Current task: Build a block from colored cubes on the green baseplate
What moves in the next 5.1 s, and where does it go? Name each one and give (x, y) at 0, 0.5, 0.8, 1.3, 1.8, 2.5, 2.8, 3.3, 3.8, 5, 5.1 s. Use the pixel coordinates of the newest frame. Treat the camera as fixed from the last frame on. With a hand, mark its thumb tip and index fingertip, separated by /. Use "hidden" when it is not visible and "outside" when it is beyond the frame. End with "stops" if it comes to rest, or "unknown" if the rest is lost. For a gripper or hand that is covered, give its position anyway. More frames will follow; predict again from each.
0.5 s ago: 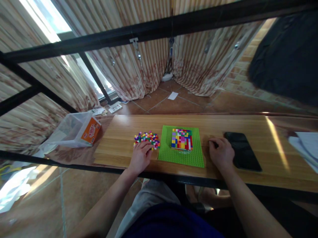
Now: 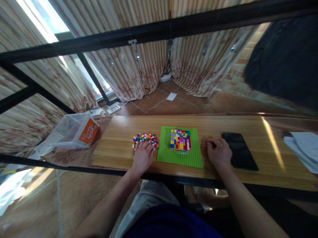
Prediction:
small white cube: hidden (158, 141) (171, 133) hidden hidden hidden hidden hidden hidden hidden hidden
left hand: (154, 149)/(155, 150) (159, 142)/(160, 144) (170, 135)/(172, 136) (175, 132)/(176, 133) (176, 131)/(176, 132) (175, 133)/(177, 134) (175, 133)/(178, 133) (173, 135)/(177, 133) (154, 142)/(157, 140) (150, 146)/(153, 142) (153, 145)/(155, 142)

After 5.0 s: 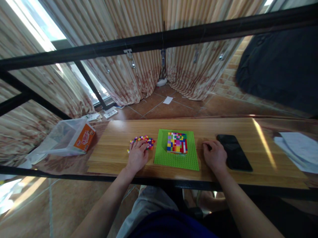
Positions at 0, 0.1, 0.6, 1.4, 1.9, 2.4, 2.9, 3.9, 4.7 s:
small yellow cube: hidden hidden hidden (155, 144) (171, 135) (174, 135) hidden hidden hidden
left hand: (147, 151)/(151, 146) (150, 150)/(152, 146) (148, 149)/(151, 148) (156, 145)/(157, 146) (170, 137)/(174, 136) (173, 136)/(175, 137) (172, 137)/(175, 137) stops

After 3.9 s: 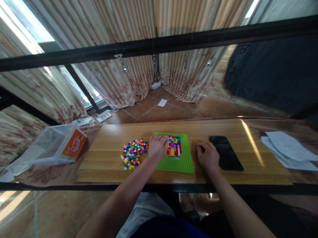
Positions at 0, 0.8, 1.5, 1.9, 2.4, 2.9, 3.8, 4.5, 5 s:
small purple cube: hidden hidden hidden hidden (152, 144) (165, 138) hidden hidden hidden
left hand: (167, 140)/(169, 142) (168, 141)/(169, 142) (143, 149)/(146, 149) (145, 153)/(147, 152) (152, 146)/(155, 147) (164, 139)/(167, 140) (165, 138)/(166, 137) (165, 141)/(167, 139) (165, 141)/(167, 140)

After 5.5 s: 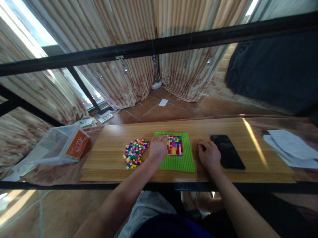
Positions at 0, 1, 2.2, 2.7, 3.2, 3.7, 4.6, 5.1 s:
small pink cube: hidden hidden hidden hidden (152, 143) (158, 141) (162, 139) (167, 137)
left hand: (165, 141)/(168, 139) (143, 147)/(146, 144) (150, 145)/(150, 147) (153, 148)/(152, 148) (153, 144)/(154, 147) (160, 139)/(160, 143) (162, 140)/(164, 141) (166, 139)/(168, 138)

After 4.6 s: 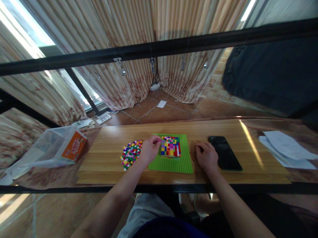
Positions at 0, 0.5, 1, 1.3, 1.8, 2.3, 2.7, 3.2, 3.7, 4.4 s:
left hand: (160, 142)/(162, 142) (165, 140)/(167, 140) (164, 140)/(166, 136) (164, 141)/(166, 136) (163, 140)/(164, 136) (163, 139)/(164, 136) (163, 139)/(163, 136) (149, 139)/(151, 136) (146, 146)/(149, 146) (146, 145)/(147, 147)

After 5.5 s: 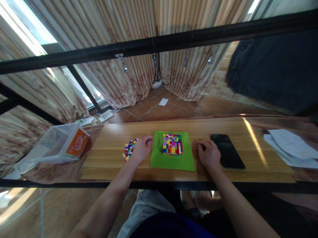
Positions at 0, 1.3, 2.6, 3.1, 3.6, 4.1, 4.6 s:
small blue cube: hidden hidden hidden hidden hidden (148, 144) (154, 140)
left hand: (150, 142)/(155, 140) (154, 145)/(156, 142) (150, 145)/(154, 148) (149, 144)/(153, 146) (149, 144)/(150, 148) (147, 145)/(149, 145) (156, 143)/(155, 142)

